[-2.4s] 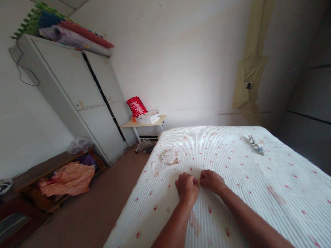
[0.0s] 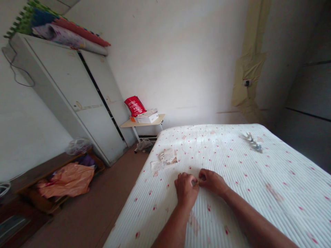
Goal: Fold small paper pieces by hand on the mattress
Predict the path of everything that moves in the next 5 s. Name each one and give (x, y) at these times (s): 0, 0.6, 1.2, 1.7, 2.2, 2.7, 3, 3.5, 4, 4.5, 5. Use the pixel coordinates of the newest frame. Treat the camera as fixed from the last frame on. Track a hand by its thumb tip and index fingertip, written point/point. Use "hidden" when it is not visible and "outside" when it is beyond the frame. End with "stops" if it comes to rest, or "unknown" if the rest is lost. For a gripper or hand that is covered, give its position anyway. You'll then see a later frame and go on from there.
small folded paper piece: (197, 183) (198, 181) (199, 180) (198, 178) (195, 175) (194, 172) (192, 177) (195, 176) (194, 174) (195, 173) (195, 176)
left hand: (196, 185)/(196, 182) (196, 183)/(196, 182) (194, 183)/(197, 183) (196, 181)/(198, 178) (192, 177)/(192, 174) (190, 173)/(190, 174) (190, 174)/(191, 173) (195, 176)/(194, 178) (193, 175)/(192, 179) (195, 177)/(194, 182) (192, 180)/(193, 176)
right hand: (201, 182)/(200, 179) (201, 178)/(196, 177) (203, 179)/(200, 179) (201, 176)/(201, 177) (198, 177)/(199, 177) (199, 178)/(194, 172) (196, 178)/(195, 180) (197, 175)/(198, 178) (196, 178)/(196, 178) (198, 173)/(200, 176) (201, 176)/(198, 178)

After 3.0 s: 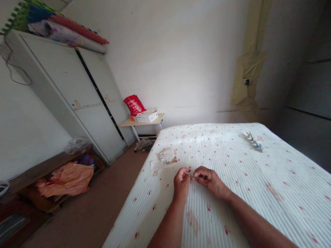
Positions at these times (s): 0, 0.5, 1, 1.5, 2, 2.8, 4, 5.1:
small folded paper piece: (192, 177) (195, 176) (194, 173) (195, 173) (194, 176) (198, 184) stops
left hand: (190, 174)/(190, 172) (195, 175)/(194, 178) (193, 175)/(192, 179) (194, 177)/(194, 182) (192, 179)/(193, 175) (193, 186)/(196, 186) (191, 181)/(193, 182) (192, 182)/(191, 182)
right hand: (196, 178)/(195, 180) (197, 175)/(198, 178) (196, 177)/(196, 178) (198, 172)/(200, 175) (201, 176)/(198, 178) (202, 184)/(199, 188) (204, 180)/(202, 182) (203, 181)/(202, 182)

